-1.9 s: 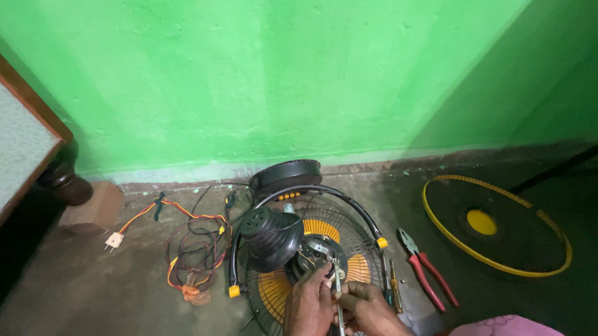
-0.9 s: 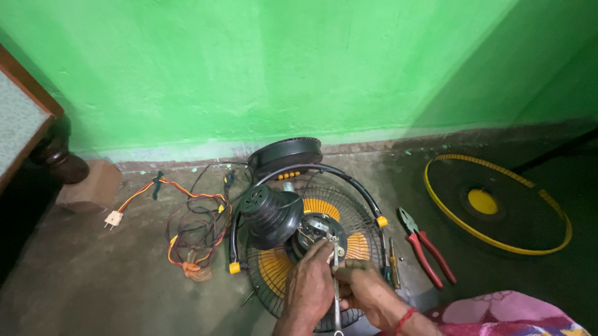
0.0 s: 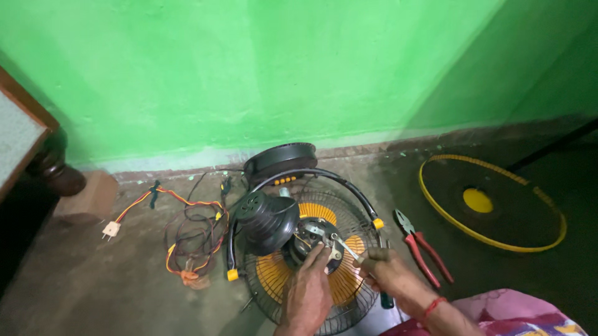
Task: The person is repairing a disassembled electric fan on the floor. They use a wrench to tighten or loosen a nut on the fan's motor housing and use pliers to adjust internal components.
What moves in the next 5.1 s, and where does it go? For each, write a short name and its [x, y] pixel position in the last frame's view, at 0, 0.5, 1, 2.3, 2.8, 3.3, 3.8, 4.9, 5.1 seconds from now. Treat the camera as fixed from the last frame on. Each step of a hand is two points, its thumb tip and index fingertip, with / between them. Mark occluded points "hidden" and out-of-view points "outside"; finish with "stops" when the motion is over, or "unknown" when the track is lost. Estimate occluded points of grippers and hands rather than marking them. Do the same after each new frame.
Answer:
silver ring wrench: [364, 262] [348, 285] [335, 288] [347, 288] [335, 290] [363, 272] [346, 288] [360, 265] [356, 277]
left hand: [321, 272]/[324, 250] [321, 272]/[323, 247] [325, 260]/[324, 242] [326, 258]/[323, 241] stops
right hand: [361, 263]/[357, 270] [344, 271]/[340, 276] [333, 270]/[328, 278] [343, 273]/[338, 279] [334, 274]/[327, 282] [359, 266]/[354, 269] [342, 274]/[339, 280] [357, 261]/[355, 267] [356, 269]/[354, 271]

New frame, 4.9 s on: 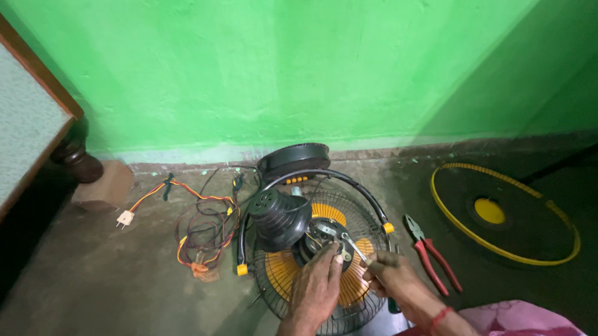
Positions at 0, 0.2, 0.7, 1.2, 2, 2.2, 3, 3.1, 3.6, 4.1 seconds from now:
silver ring wrench: [370, 267] [365, 279] [350, 287] [341, 291] [367, 277] [361, 281] [345, 278] [342, 279] [371, 258] [364, 284]
left hand: [336, 256]/[333, 243] [335, 255]/[333, 244] [335, 256]/[333, 243] [335, 256]/[333, 243] [337, 264]/[331, 248] [339, 275]/[331, 251] [332, 282]/[331, 255] [333, 282]/[331, 255] [338, 285]/[331, 255] [338, 286]/[331, 255]
right hand: [368, 262]/[366, 269] [366, 271]/[363, 273] [347, 269]/[344, 276] [345, 275]/[338, 278] [364, 268]/[361, 272] [359, 270]/[357, 274] [347, 263]/[342, 264] [343, 262]/[336, 263] [370, 257]/[367, 259] [358, 263]/[355, 269]

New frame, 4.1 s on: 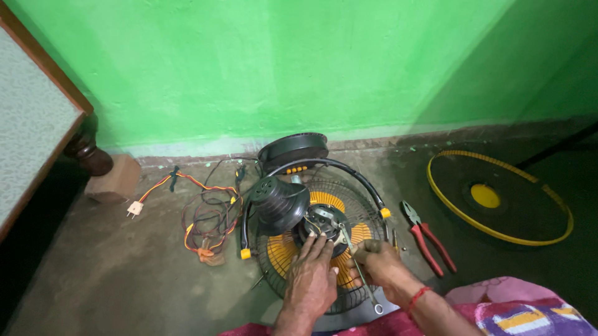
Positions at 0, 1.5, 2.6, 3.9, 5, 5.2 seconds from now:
silver ring wrench: [360, 269] [361, 269] [366, 246] [341, 272] [365, 249] [369, 252]
left hand: [334, 271]/[328, 242] [334, 271]/[328, 244] [331, 267]/[326, 244] [323, 272]/[328, 244] [319, 265]/[328, 246] [320, 264]/[328, 247]
right hand: [354, 249]/[351, 255] [358, 254]/[356, 257] [364, 243]/[362, 249] [342, 257]/[338, 258] [364, 247]/[360, 249] [366, 244]/[365, 250]

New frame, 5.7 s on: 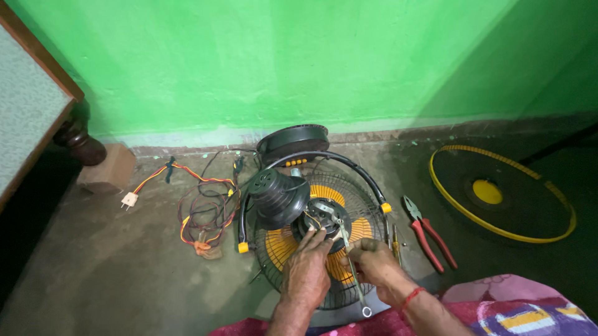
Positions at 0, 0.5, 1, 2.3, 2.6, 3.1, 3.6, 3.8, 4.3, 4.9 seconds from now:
silver ring wrench: [352, 266] [337, 265] [348, 266] [352, 245] [344, 251] stops
right hand: [349, 250]/[347, 251] [342, 250]/[338, 251] [349, 251]/[347, 253] [364, 243]/[357, 245] [365, 246]/[360, 248] [347, 228]/[347, 220] [343, 223]/[347, 221] [343, 224]/[347, 222] [346, 225]/[345, 218] [343, 223]/[345, 217]

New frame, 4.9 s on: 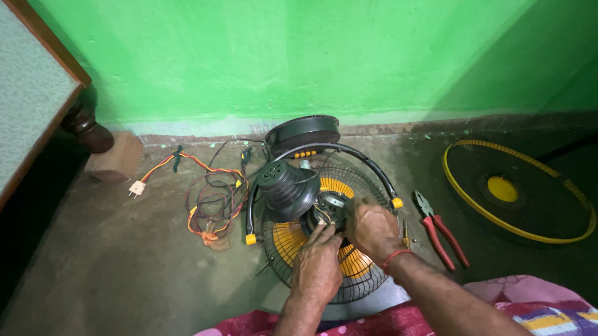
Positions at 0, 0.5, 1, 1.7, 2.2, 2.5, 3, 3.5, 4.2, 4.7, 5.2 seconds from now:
left hand: [333, 251]/[339, 237] [332, 251]/[338, 239] [333, 251]/[340, 237] [332, 252]/[339, 239] [334, 250]/[339, 238] [333, 251]/[339, 239] [333, 252]/[338, 237] [332, 253]/[338, 235] [332, 251]/[338, 234] [333, 250]/[338, 238] [335, 229]/[333, 210]
right hand: [352, 216]/[355, 209] [350, 214]/[355, 208] [351, 215]/[356, 211] [352, 219]/[354, 212] [350, 215]/[353, 209] [352, 218]/[350, 209] [356, 216]/[357, 215] [360, 232]/[358, 226] [352, 231]/[351, 217] [358, 221]/[355, 211] [350, 219]/[352, 212]

